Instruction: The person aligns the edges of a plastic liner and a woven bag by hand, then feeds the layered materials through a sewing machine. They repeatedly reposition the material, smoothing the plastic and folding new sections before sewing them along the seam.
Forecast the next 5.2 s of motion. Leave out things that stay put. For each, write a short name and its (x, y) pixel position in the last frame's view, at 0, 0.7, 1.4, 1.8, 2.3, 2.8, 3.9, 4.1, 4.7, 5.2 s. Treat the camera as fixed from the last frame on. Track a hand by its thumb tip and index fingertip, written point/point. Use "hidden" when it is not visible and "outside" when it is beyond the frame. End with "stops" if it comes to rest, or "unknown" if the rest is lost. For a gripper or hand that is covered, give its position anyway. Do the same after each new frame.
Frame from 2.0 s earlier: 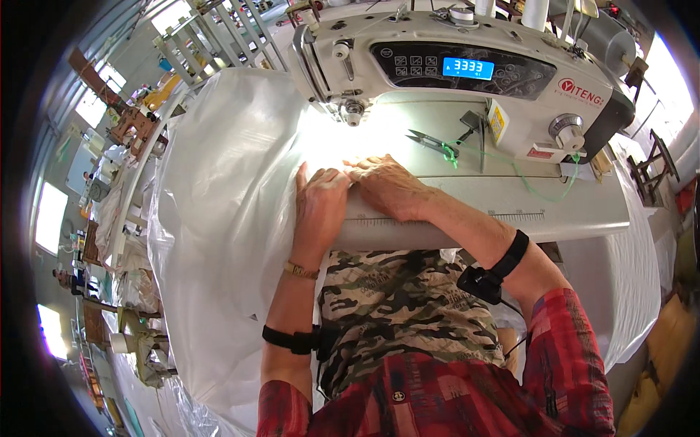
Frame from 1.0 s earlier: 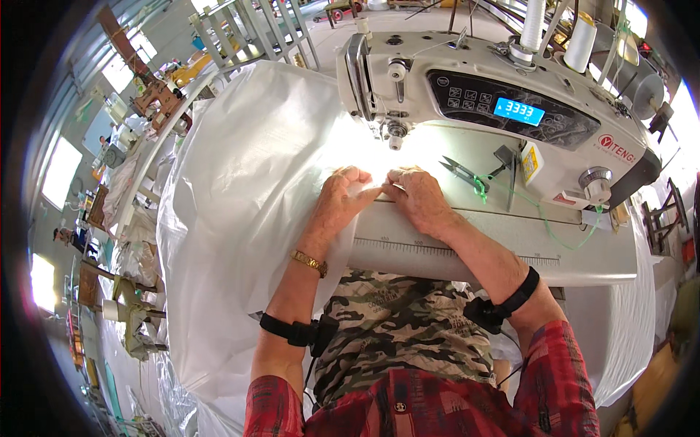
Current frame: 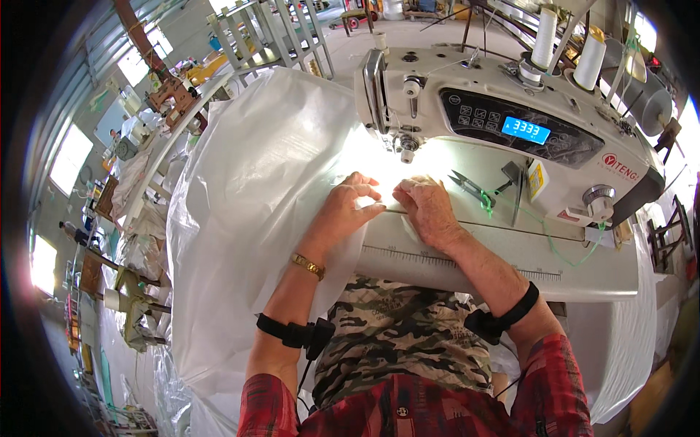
left hand: (382, 205)/(377, 199) (383, 198)/(374, 195) (378, 203)/(379, 198) (381, 193)/(380, 186) (379, 186)/(377, 174) (378, 183)/(382, 170) (378, 184)/(379, 169) (377, 182)/(380, 163) (265, 185)/(248, 165) (159, 259)/(153, 250)
right hand: (398, 195)/(400, 193) (400, 199)/(403, 188) (414, 210)/(405, 196) (412, 203)/(408, 193) (412, 199)/(412, 186) (405, 198)/(415, 187) (402, 194)/(416, 187) (403, 194)/(414, 181) (408, 200)/(413, 180) (401, 205)/(412, 192)

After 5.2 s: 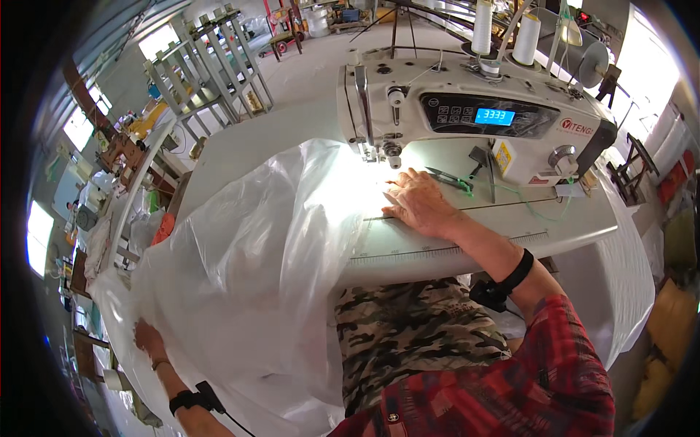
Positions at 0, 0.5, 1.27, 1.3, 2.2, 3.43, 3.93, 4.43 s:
white woven bag with clear plastic liner: (252, 273) (265, 266) (269, 290) (269, 290) (274, 290) (294, 293) (294, 299) (285, 301)
left hand: (151, 327)/(142, 319) (249, 228)/(240, 221) (217, 247)/(200, 241) (217, 247)/(201, 241) (216, 245)/(199, 237) (386, 333)/(382, 335) (392, 334)/(387, 335) (384, 352)/(381, 327)
right hand: (385, 211)/(392, 197) (381, 322)/(379, 314) (329, 339)/(332, 342) (328, 335)/(332, 340) (323, 314)/(335, 327) (400, 347)/(397, 342) (394, 363)/(401, 359) (386, 210)/(372, 210)

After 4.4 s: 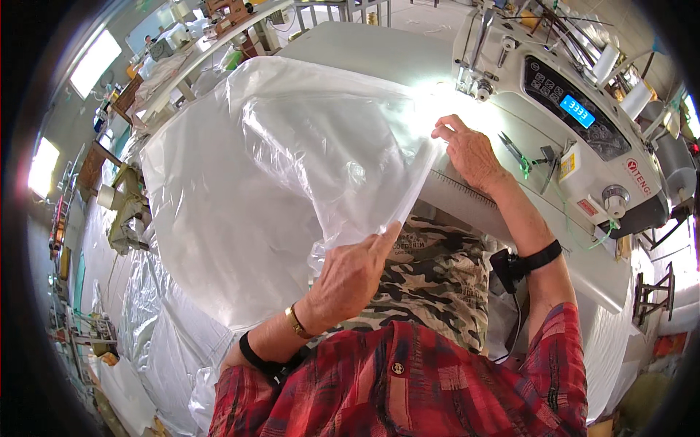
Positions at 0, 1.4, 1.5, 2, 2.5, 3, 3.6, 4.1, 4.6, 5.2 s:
white woven bag with clear plastic liner: (323, 158) (353, 126) (355, 125) (339, 116) (327, 141) (323, 149) (329, 156) (354, 176) (357, 184) (361, 178)
left hand: (380, 251)/(393, 223) (406, 202)/(408, 196) (408, 196)/(409, 192) (431, 142)/(433, 133) (352, 127)/(343, 105) (356, 120)/(349, 99) (356, 117)/(349, 98) (352, 118)/(348, 100) (396, 265)/(393, 253) (376, 290)/(369, 258)
right hand: (451, 143)/(439, 136) (429, 150)/(445, 146) (429, 150)/(445, 146) (444, 160)/(444, 148) (445, 155)/(443, 142) (345, 251)/(337, 233) (336, 255)/(326, 244) (443, 316)/(440, 310) (427, 289)/(425, 270) (380, 291)/(371, 287)

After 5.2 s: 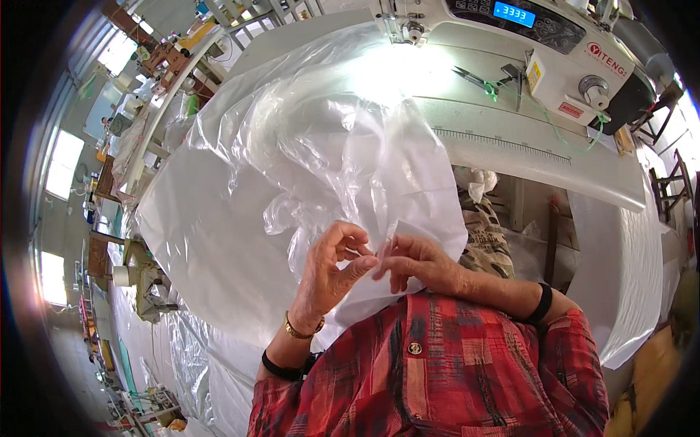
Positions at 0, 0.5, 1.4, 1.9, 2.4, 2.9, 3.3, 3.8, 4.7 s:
white woven bag with clear plastic liner: (328, 158) (323, 165) (314, 178) (317, 171) (299, 151) (303, 163) (312, 146) (323, 113) (307, 112)
left hand: (379, 260)/(365, 232) (364, 252)/(366, 248) (384, 270)/(386, 269) (351, 261)/(353, 263) (343, 274)/(350, 270) (364, 274)/(366, 266) (362, 275)/(370, 248) (366, 224)/(379, 210) (370, 106)/(377, 101)
right hand: (387, 261)/(378, 261) (421, 248)/(418, 220) (392, 308)/(395, 301) (392, 257)/(392, 246) (327, 248)/(317, 242) (387, 136)/(392, 124) (382, 123)/(392, 102) (384, 119)/(388, 89) (405, 109)/(390, 80)

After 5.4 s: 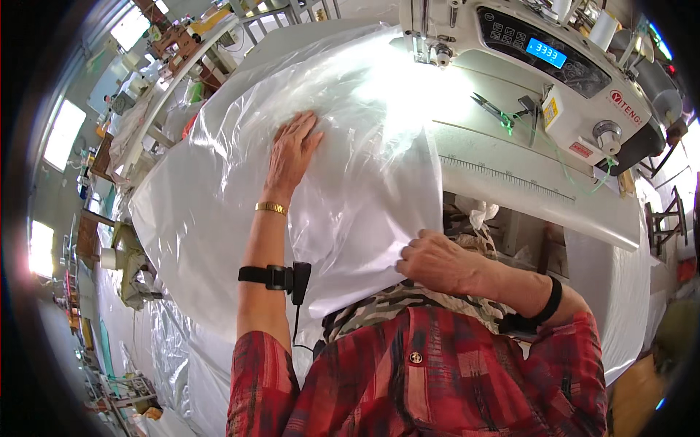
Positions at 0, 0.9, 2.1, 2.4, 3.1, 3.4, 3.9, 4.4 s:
white woven bag with clear plastic liner: (334, 158) (336, 174) (330, 197) (321, 198) (314, 163) (308, 164) (308, 182) (315, 176)
left hand: (319, 133)/(313, 116) (328, 238)/(328, 232) (371, 270)/(372, 270) (376, 280)/(375, 276) (307, 265)/(308, 251) (348, 299)/(358, 282) (366, 296)/(368, 286) (362, 300)/(377, 275)
right hand: (411, 269)/(410, 267) (345, 258)/(346, 262) (403, 282)/(400, 286) (367, 331)/(378, 327) (369, 205)/(369, 199) (317, 266)/(303, 256) (421, 155)/(408, 148) (410, 142)/(406, 137)

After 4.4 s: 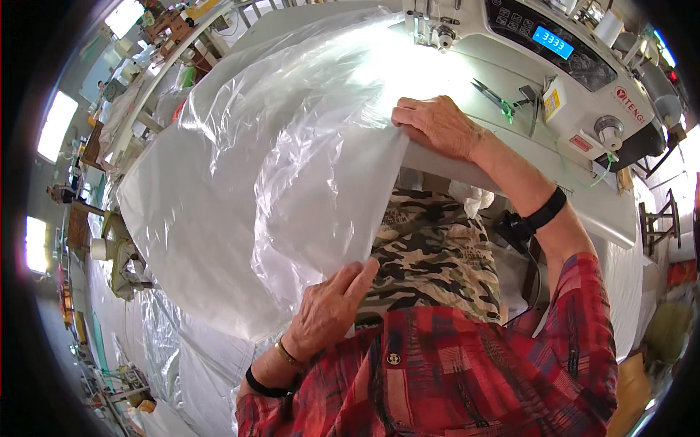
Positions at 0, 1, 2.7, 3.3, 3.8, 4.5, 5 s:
white woven bag with clear plastic liner: (306, 158) (334, 109) (320, 132) (294, 118) (305, 129) (298, 133) (303, 138)
left hand: (354, 290)/(371, 263) (364, 253)/(381, 234) (331, 225)/(333, 208) (268, 224)/(270, 211) (305, 122)/(307, 113) (292, 138)/(298, 127) (293, 136)/(298, 129)
right hand: (407, 126)/(402, 121) (398, 123)/(410, 101) (431, 181)/(422, 175) (397, 215)/(393, 206) (425, 221)/(426, 213) (363, 166)/(359, 155) (366, 142)/(362, 149)

